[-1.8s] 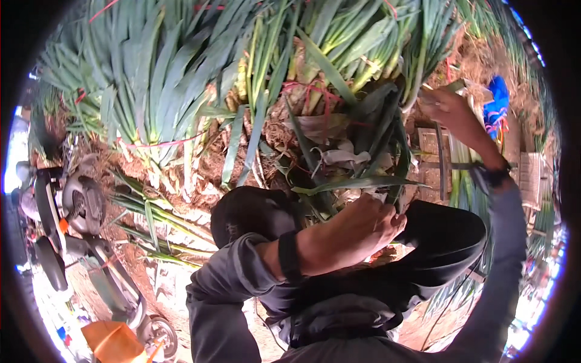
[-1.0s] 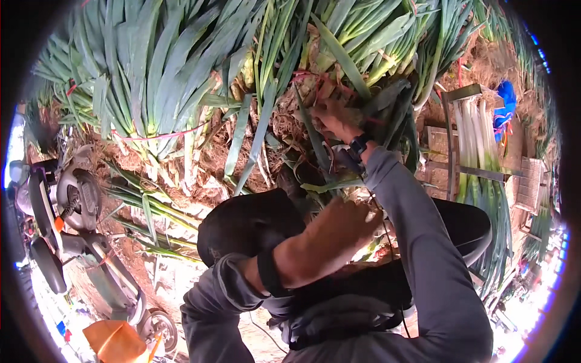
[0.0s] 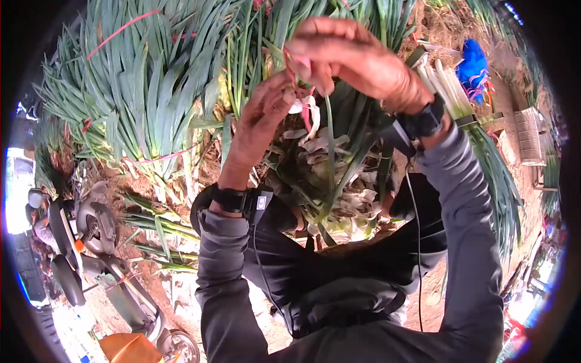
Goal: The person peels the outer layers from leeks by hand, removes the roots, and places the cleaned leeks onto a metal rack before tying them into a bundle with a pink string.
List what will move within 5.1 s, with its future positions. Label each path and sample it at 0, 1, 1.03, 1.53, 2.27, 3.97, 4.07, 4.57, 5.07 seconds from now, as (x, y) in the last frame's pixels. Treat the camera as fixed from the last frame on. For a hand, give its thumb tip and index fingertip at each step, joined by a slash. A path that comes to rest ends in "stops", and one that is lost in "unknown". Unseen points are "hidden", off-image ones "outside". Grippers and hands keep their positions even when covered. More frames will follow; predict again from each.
pink plastic string: (303, 95) (297, 73) (293, 75) (311, 91) (311, 70) hidden hidden hidden hidden
left hand: (289, 94)/(290, 78) (289, 89)/(298, 81) (288, 90)/(297, 83) (302, 105)/(305, 98) (301, 110)/(307, 93) (172, 267)/(177, 258) (146, 241)/(149, 230) (156, 128)/(166, 116) (162, 123)/(174, 112)
right hand: (303, 49)/(296, 61) (360, 29)/(364, 24) (347, 41)/(353, 36) (337, 56)/(324, 61) (330, 59)/(321, 68) (176, 174)/(170, 160) (234, 95)/(236, 96) (248, 163)/(253, 159) (253, 125)/(254, 129)

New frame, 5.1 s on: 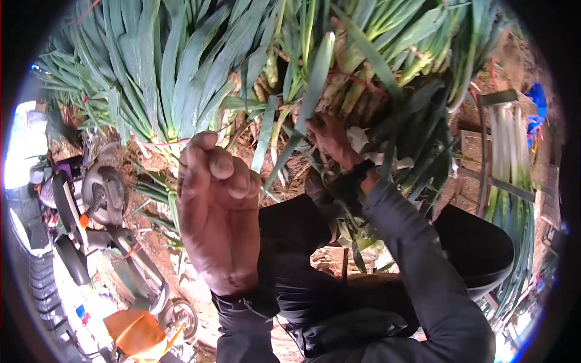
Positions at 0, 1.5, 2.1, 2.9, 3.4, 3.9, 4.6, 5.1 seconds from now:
thin leek: (307, 113) (338, 117) (372, 110) (391, 115) (340, 102) (304, 83) (238, 131) (247, 194)
left hand: (178, 167)/(200, 138) (339, 105)/(341, 74) (363, 89)/(364, 55) (394, 102)/(392, 92) (322, 89)/(319, 65) (306, 94)/(306, 56) (195, 126)/(219, 65) (158, 142)/(192, 64)
right hand: (303, 120)/(303, 122) (401, 178)/(398, 158) (391, 187)/(396, 176) (418, 148)/(411, 142) (387, 186)/(393, 182) (353, 161)/(345, 148) (401, 176)/(395, 146) (386, 203)/(387, 187)

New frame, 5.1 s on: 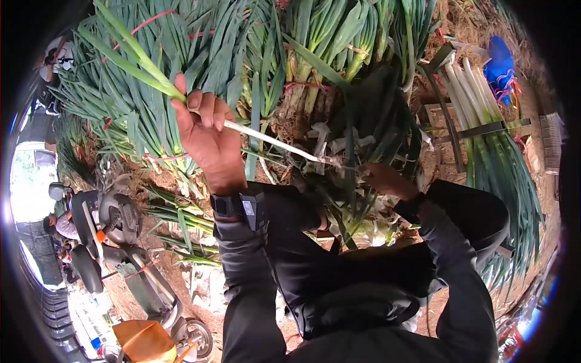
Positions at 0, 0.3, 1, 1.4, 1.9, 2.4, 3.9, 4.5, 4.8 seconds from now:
thin leek: (202, 112) (195, 109) (213, 106) (223, 98) (219, 103) (142, 157) (194, 256) stops
thick leafy leek: hidden hidden hidden hidden hidden hidden (276, 104) (268, 89) (260, 88)
left hand: (170, 104)/(184, 73) (168, 106)/(178, 77) (190, 98)/(208, 77) (197, 86)/(217, 59) (190, 95)/(216, 60) (112, 161)/(130, 119) (208, 193)/(211, 189) (275, 86)/(277, 73) (272, 74)/(275, 67)
right hand: (358, 175)/(358, 163) (339, 166)/(332, 130) (315, 160)/(313, 159) (346, 170)/(347, 163) (335, 154)/(330, 141) (337, 154)/(338, 150) (282, 114)/(283, 117) (322, 154)/(307, 124) (323, 117)/(316, 95)

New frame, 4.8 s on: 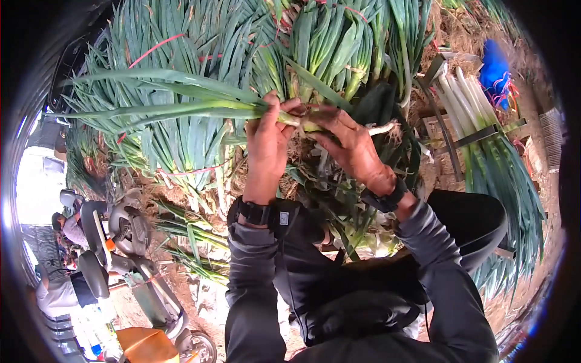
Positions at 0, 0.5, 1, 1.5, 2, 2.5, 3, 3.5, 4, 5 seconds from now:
thick leafy leek: (263, 113) (224, 122) (256, 113) (238, 123) (222, 122) (225, 117) (221, 119) (212, 125) (201, 141) (214, 278)
left hand: (273, 100)/(277, 93) (224, 108)/(221, 102) (249, 105)/(261, 92) (222, 110)/(235, 94) (206, 112)/(220, 96) (211, 116)/(225, 98) (206, 116)/(205, 97) (197, 122)/(195, 104) (174, 140)/(178, 122) (209, 291)/(205, 293)
right hand: (320, 137)/(312, 117) (330, 154)/(327, 145) (299, 127)/(292, 112) (331, 156)/(333, 159) (352, 164)/(351, 149) (291, 164)/(290, 154) (316, 167)/(316, 166) (325, 199)/(316, 168) (356, 179)/(353, 177) (338, 160)/(340, 158)

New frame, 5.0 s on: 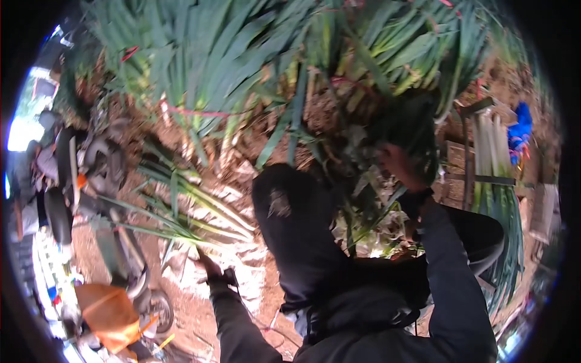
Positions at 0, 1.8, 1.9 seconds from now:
left hand: (185, 254)/(178, 255) (381, 95)/(380, 93) (383, 98)/(381, 96)
right hand: (370, 151)/(370, 149) (457, 264)/(452, 259) (443, 267)/(437, 264)

